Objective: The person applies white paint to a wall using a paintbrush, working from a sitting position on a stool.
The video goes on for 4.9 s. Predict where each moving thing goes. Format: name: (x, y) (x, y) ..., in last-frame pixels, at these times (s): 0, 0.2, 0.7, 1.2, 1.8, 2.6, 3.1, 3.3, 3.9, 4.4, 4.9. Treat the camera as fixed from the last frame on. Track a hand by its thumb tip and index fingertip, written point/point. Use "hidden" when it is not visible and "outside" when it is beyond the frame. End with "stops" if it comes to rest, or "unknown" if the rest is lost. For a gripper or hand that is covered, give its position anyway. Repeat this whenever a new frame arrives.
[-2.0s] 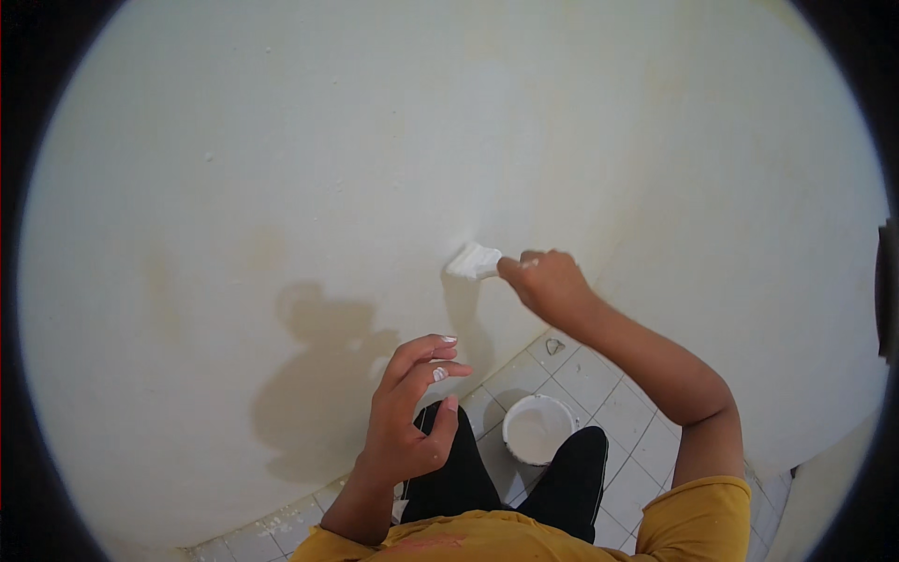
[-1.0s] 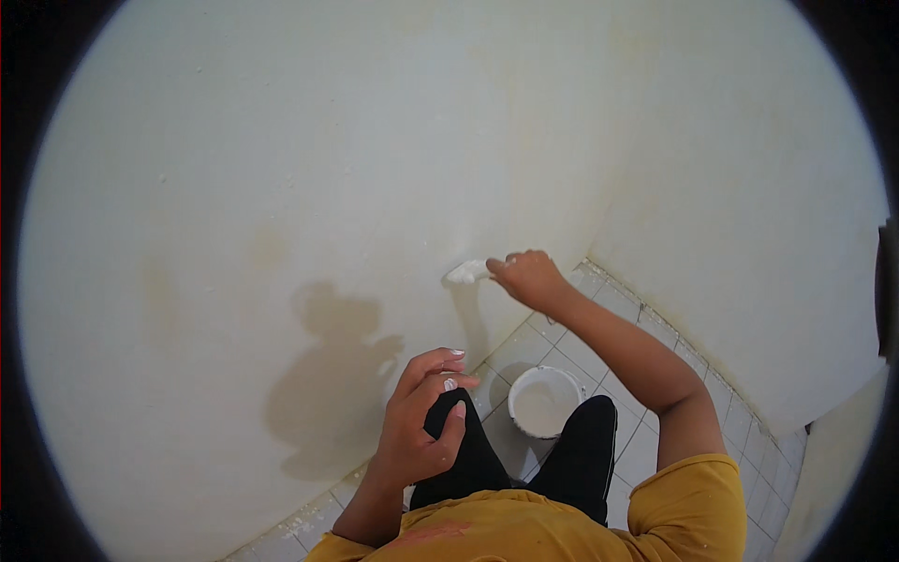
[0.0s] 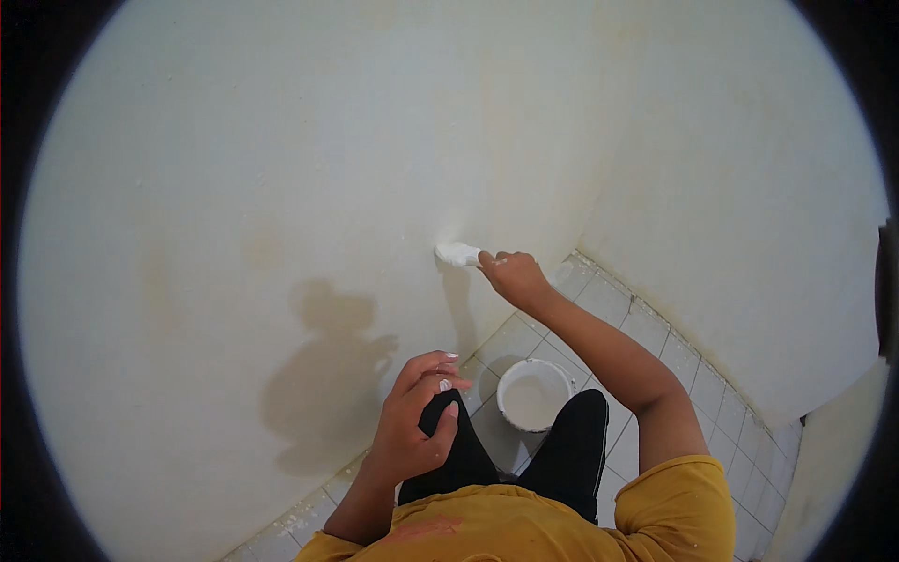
white paintbrush: (466, 256) (460, 187) (465, 58) (458, 274) (454, 112) (431, 257) (403, 258) (408, 295) (409, 292) (462, 155) (474, 250)
left hand: (450, 406)/(456, 388) (449, 405)/(458, 385) (457, 404)/(472, 385) (453, 409)/(469, 388) (455, 408)/(470, 388) (440, 405)/(453, 387) (433, 407)/(445, 389) (432, 406)/(444, 387) (438, 413)/(450, 395) (445, 406)/(458, 389) (446, 407)/(459, 389)
right hand: (486, 263)/(487, 257) (478, 196)/(493, 189) (495, 85)/(498, 85) (478, 288)/(477, 284) (480, 150)/(487, 153) (451, 268)/(458, 266) (429, 288)/(433, 291) (431, 324)/(432, 323) (430, 305)/(432, 302) (481, 185)/(489, 191) (491, 255)/(497, 254)

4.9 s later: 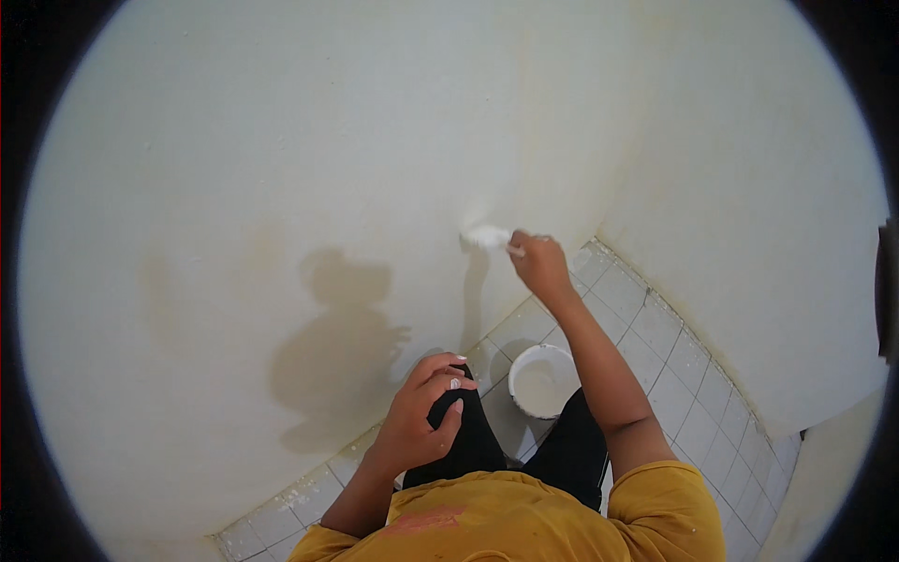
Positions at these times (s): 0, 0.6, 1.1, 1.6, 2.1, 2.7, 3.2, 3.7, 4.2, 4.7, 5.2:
white paintbrush: (493, 237) (518, 99) (503, 275) (519, 118) (514, 116) (507, 217) (495, 255) (525, 130) (505, 157) (514, 104) (519, 68)
left hand: (455, 404)/(469, 388) (469, 394)/(484, 376) (478, 399)/(494, 383) (479, 392)/(492, 377) (468, 394)/(482, 380) (468, 396)/(481, 381) (460, 399)/(473, 386) (474, 391)/(486, 378) (477, 380)/(491, 364) (477, 387)/(491, 370) (481, 387)/(497, 370)
right hand: (510, 244)/(517, 243) (539, 131)/(544, 131) (517, 270)/(516, 269) (539, 134)/(547, 133) (534, 143)/(539, 142) (522, 237)/(526, 235) (513, 258)/(513, 258) (542, 146)/(550, 147) (525, 177)/(531, 175) (538, 108)/(544, 101) (540, 91)/(546, 91)

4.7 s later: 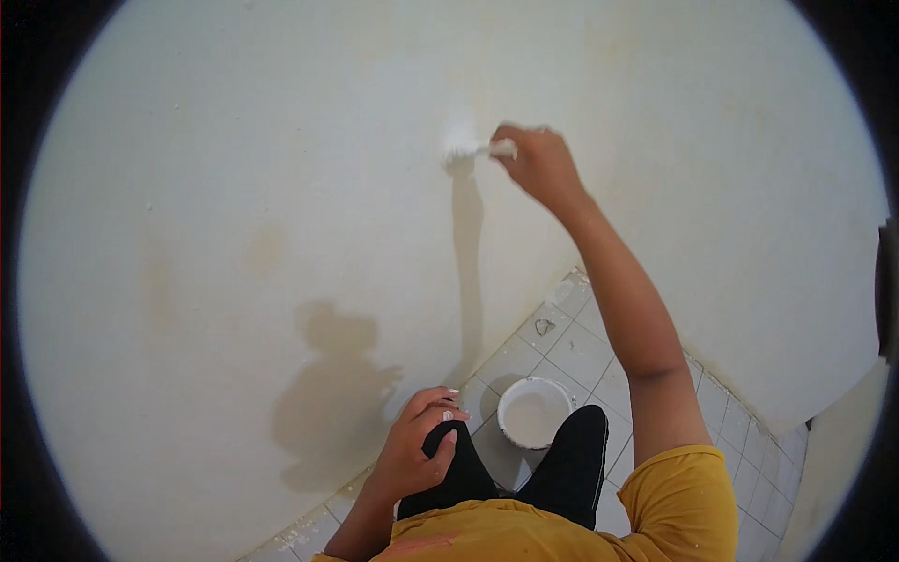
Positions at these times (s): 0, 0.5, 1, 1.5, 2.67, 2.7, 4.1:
white paintbrush: (472, 150) (475, 112) (477, 243) (500, 81) (480, 180) (479, 181) (493, 311)
left hand: (451, 435)/(463, 420) (456, 435)/(469, 419) (461, 445)/(474, 432) (460, 440)/(474, 426) (469, 435)/(483, 418) (469, 433)/(483, 417) (469, 474)/(484, 462)
right hand: (497, 152)/(503, 144) (497, 134)/(504, 134) (496, 243)/(499, 238) (514, 110)/(527, 106) (506, 197)/(506, 195) (507, 199)/(507, 197) (501, 326)/(505, 320)

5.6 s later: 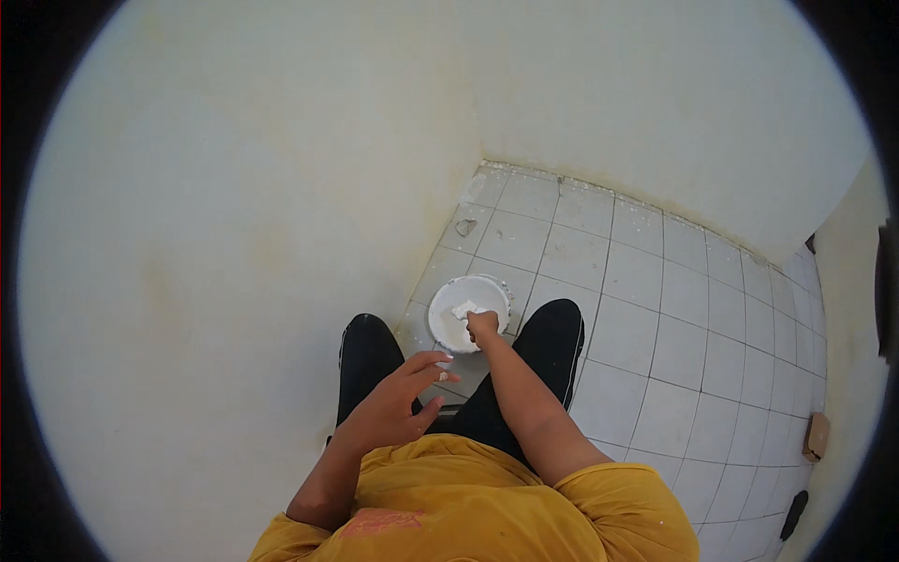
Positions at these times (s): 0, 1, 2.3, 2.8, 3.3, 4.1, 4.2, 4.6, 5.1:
white paintbrush: (465, 311) (472, 326) (480, 330) (477, 326) (461, 324) (473, 324) (475, 324) (478, 308) (422, 228)
left hand: (439, 402)/(456, 385) (447, 313)/(453, 300) (426, 274)/(431, 275) (427, 279)/(431, 280) (429, 281)/(432, 281) (437, 286)/(440, 283) (434, 284)/(437, 282) (404, 281)/(406, 284) (382, 282)/(386, 283)
right hand: (467, 313)/(470, 321) (481, 329)/(478, 336) (483, 332)/(480, 336) (477, 329)/(473, 334) (466, 328)/(464, 332) (472, 338)/(468, 336) (472, 337)/(468, 336) (477, 327)/(473, 327) (428, 250)/(428, 256)

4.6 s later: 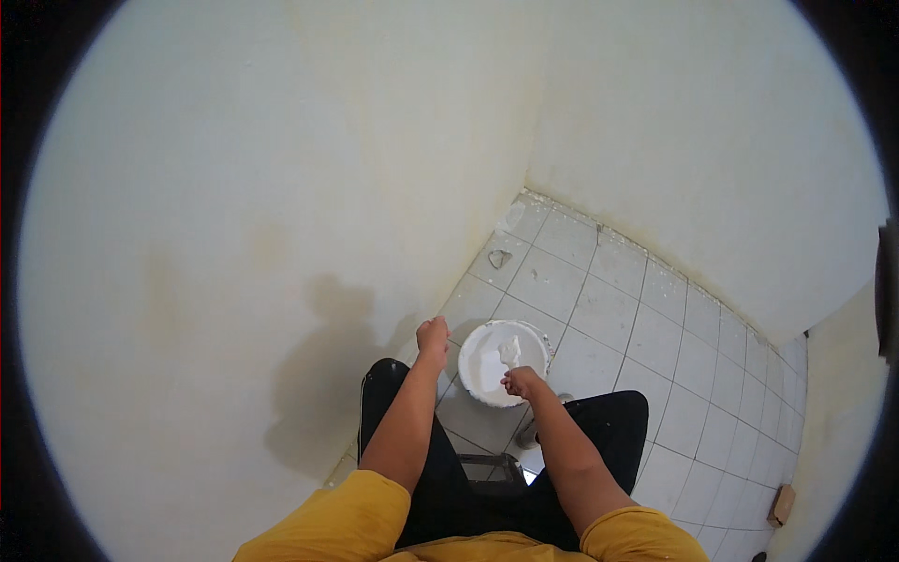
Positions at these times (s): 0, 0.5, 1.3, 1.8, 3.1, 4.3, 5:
white paintbrush: (510, 354) (487, 268) (377, 218) (364, 138) (373, 162) (405, 280) (394, 184)
left hand: (444, 317)/(444, 320) (420, 315)/(423, 316) (431, 332)/(433, 322) (429, 332)/(429, 325) (419, 326)/(422, 313) (429, 335)/(430, 326) (443, 346)/(442, 337)
right hand: (506, 374)/(502, 373) (491, 296)/(486, 301) (396, 243)/(404, 238) (389, 163)/(398, 155) (398, 191)/(404, 186) (421, 283)/(424, 278) (411, 209)/(416, 206)

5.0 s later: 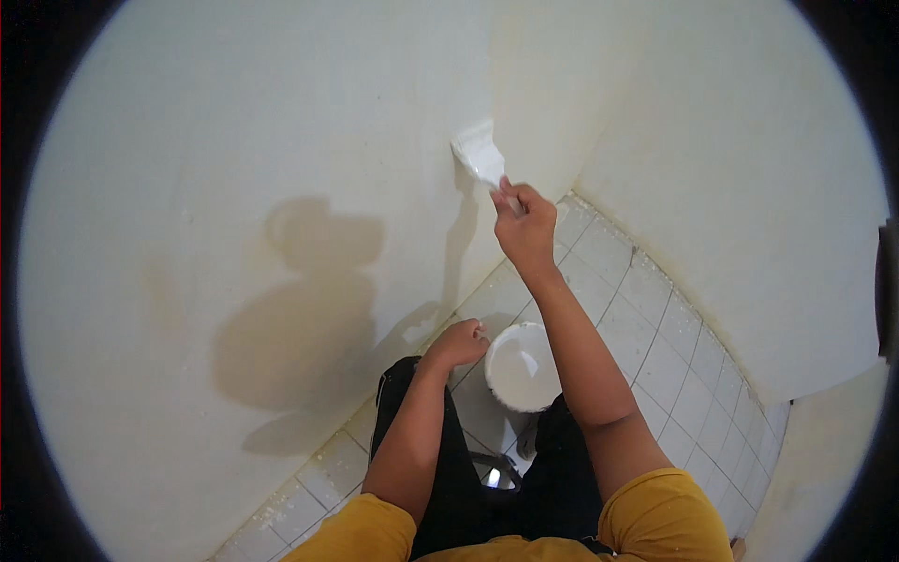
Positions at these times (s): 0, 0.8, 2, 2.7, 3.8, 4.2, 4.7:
white paintbrush: (486, 163) (495, 180) (484, 229) (492, 173) (501, 102) (462, 227) (515, 54)
left hand: (484, 343)/(482, 331) (489, 362)/(479, 349) (504, 362)/(494, 347) (492, 361)/(484, 346) (504, 355)/(495, 339) (499, 354)/(492, 337) (495, 354)/(488, 338)
right hand: (500, 196)/(505, 194) (514, 209)/(515, 206) (496, 242)/(499, 233) (503, 207)/(507, 199) (524, 143)/(529, 134) (475, 247)/(479, 250) (520, 119)/(527, 113)

